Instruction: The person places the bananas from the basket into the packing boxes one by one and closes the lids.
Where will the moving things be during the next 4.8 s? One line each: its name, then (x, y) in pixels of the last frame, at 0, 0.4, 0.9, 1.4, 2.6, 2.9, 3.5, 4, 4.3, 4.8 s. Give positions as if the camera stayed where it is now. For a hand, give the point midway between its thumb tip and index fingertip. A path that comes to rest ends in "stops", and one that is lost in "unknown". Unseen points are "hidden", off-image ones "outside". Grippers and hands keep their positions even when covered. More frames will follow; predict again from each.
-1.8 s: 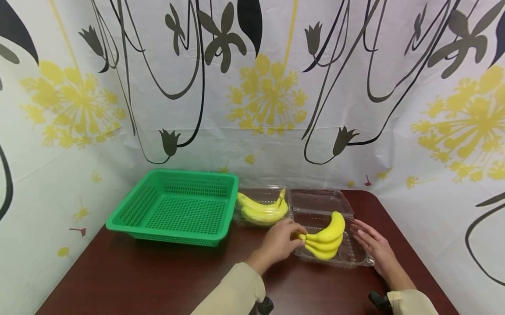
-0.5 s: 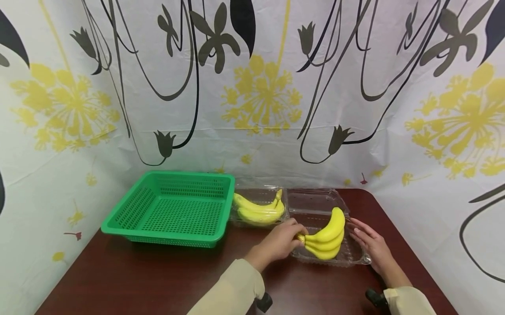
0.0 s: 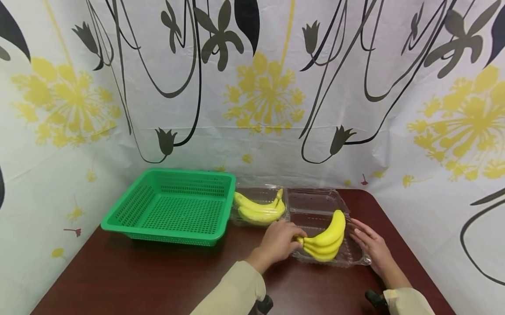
clear plastic clamshell box: (324, 228) (324, 228) (324, 228) (324, 228) (324, 227) (326, 226) (329, 220) (331, 226) (332, 234) (332, 236)
left hand: (309, 241) (306, 238) (300, 235) (302, 239) (300, 240) (301, 242) (303, 241) (301, 242) stops
right hand: (358, 225) (358, 225) (359, 225) (359, 223) (359, 204) (363, 205) (372, 204) (374, 205) (372, 205) (364, 209)

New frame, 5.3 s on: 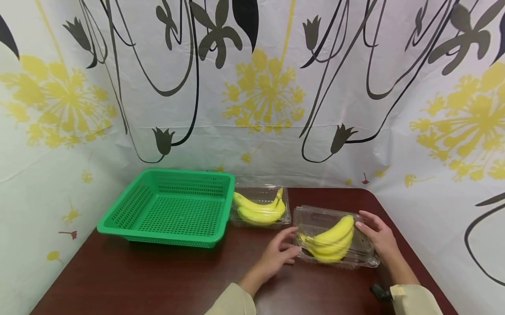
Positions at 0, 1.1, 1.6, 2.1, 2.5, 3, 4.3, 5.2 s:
clear plastic clamshell box: (334, 237) (333, 240) (334, 241) (332, 238) (330, 233) (328, 230) stops
right hand: (363, 217) (359, 219) (360, 220) (373, 222) (368, 219) (374, 225) (375, 232) (371, 235)

